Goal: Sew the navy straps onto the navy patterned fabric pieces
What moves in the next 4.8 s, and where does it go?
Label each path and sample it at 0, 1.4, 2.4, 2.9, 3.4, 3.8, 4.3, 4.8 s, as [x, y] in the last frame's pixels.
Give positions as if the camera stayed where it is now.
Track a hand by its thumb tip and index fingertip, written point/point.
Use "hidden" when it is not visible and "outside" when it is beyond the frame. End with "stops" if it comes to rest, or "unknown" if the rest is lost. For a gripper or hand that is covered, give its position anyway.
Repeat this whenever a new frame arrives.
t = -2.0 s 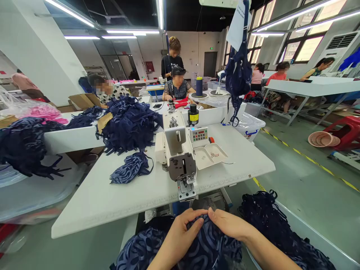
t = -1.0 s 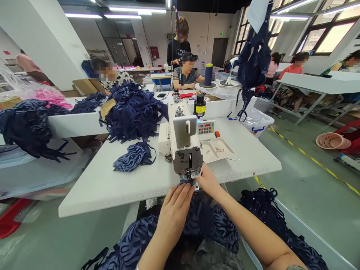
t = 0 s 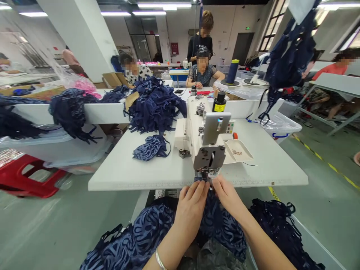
navy patterned bra piece with straps: [217, 219] [153, 234] [159, 225] stops
navy patterned bra piece with straps: hidden [219, 224] [219, 236] [220, 217] [221, 218] [222, 219] [218, 222] [212, 217]
left hand: [203, 196]/[209, 183] [144, 237]/[146, 224] [219, 207]/[221, 213] [191, 204]/[205, 187] unknown
right hand: [211, 180]/[212, 187] [219, 208]/[217, 212] [224, 201]/[214, 201] [208, 169]/[206, 170] [206, 166]/[201, 164] [206, 165]/[202, 165] [213, 190]/[205, 188] [238, 210]/[236, 214]

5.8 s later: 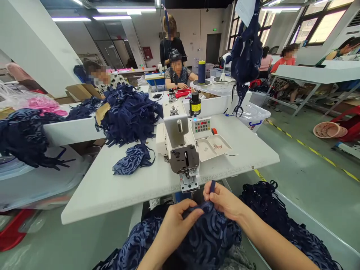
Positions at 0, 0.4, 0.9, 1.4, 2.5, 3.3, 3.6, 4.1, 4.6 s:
navy patterned bra piece with straps: [207, 234] [199, 213] [204, 213] [204, 212] [189, 238] [145, 255] [142, 244] stops
navy patterned bra piece with straps: hidden hidden hidden hidden hidden [212, 216] [217, 214] [218, 235] [208, 218]
left hand: [200, 209]/[199, 214] [183, 191]/[186, 182] [188, 196]/[194, 182] [188, 195]/[193, 182] [172, 225]/[170, 205] outside/[123, 255] [170, 225]/[173, 214] [209, 215]/[205, 213] [199, 200]/[203, 199]
right hand: [207, 195]/[206, 193] [194, 175]/[192, 177] [189, 167]/[184, 170] [189, 168]/[183, 168] unknown

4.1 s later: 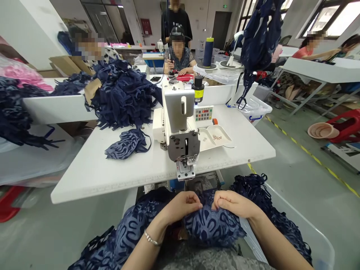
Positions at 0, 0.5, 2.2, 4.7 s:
navy patterned bra piece with straps: [211, 223] [203, 208] [204, 204] [198, 202]
left hand: [204, 203]/[200, 202] [195, 190]/[199, 189] [192, 188]/[192, 173] [160, 192]/[161, 186]
right hand: [217, 201]/[216, 211] [203, 170]/[198, 174] [188, 153]/[186, 152] [224, 189]/[223, 186]

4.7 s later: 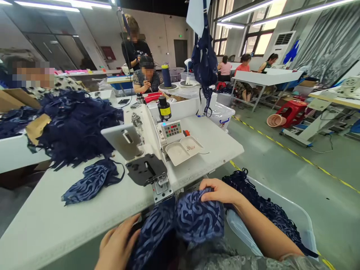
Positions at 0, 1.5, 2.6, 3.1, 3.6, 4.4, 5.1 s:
navy patterned bra piece with straps: [180, 221] [164, 224] [163, 222] [158, 231] outside outside outside
navy patterned bra piece with straps: hidden hidden hidden hidden hidden [194, 220] [185, 224]
left hand: [138, 226]/[139, 219] [163, 210]/[170, 196] [161, 208]/[167, 192] [163, 207]/[167, 192] [140, 248]/[136, 224] outside [166, 233]/[169, 221]
right hand: [200, 199]/[200, 196] [166, 180]/[166, 182] [161, 176]/[157, 175] [167, 187]/[171, 192] [185, 222]/[191, 236] [190, 203]/[191, 207] [187, 215]/[187, 219]

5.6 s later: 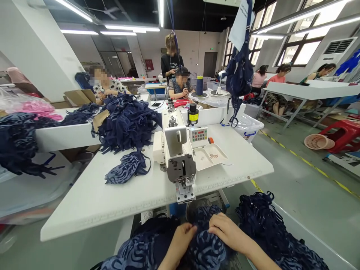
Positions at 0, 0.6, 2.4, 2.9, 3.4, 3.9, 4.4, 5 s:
navy patterned bra piece with straps: [207, 241] [200, 229] [204, 228] [175, 237] [178, 236] [213, 232] [209, 243] [198, 223]
left hand: [199, 223]/[195, 234] [193, 206]/[194, 203] [190, 224]/[201, 219] [156, 224]/[156, 229] [142, 227]/[143, 222] [205, 224]/[203, 247] [203, 220]/[206, 220] [185, 210]/[193, 197]
right hand: [209, 226]/[211, 233] [197, 190]/[196, 197] [194, 216]/[190, 202] [206, 218]/[203, 217] [200, 212]/[199, 216] [209, 221]/[204, 222] [206, 205]/[199, 211] [190, 181]/[190, 184]

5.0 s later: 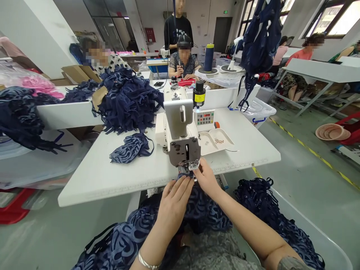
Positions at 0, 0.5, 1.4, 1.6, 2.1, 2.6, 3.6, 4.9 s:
navy patterned bra piece with straps: [200, 208] [201, 206] [202, 209] [198, 211] [138, 243] [138, 239] [138, 233] [138, 233]
navy patterned bra piece with straps: hidden hidden hidden hidden hidden [208, 210] [202, 231] [203, 199]
left hand: [186, 192]/[194, 181] [187, 188]/[191, 176] [187, 188]/[191, 176] [194, 207]/[190, 184] [105, 241]/[109, 217] unknown
right hand: [192, 165]/[192, 168] [188, 159]/[186, 161] [193, 174]/[192, 176] [198, 189]/[197, 197] [193, 201]/[193, 211] [196, 209]/[199, 211] [216, 202]/[205, 212] [188, 159]/[185, 158]

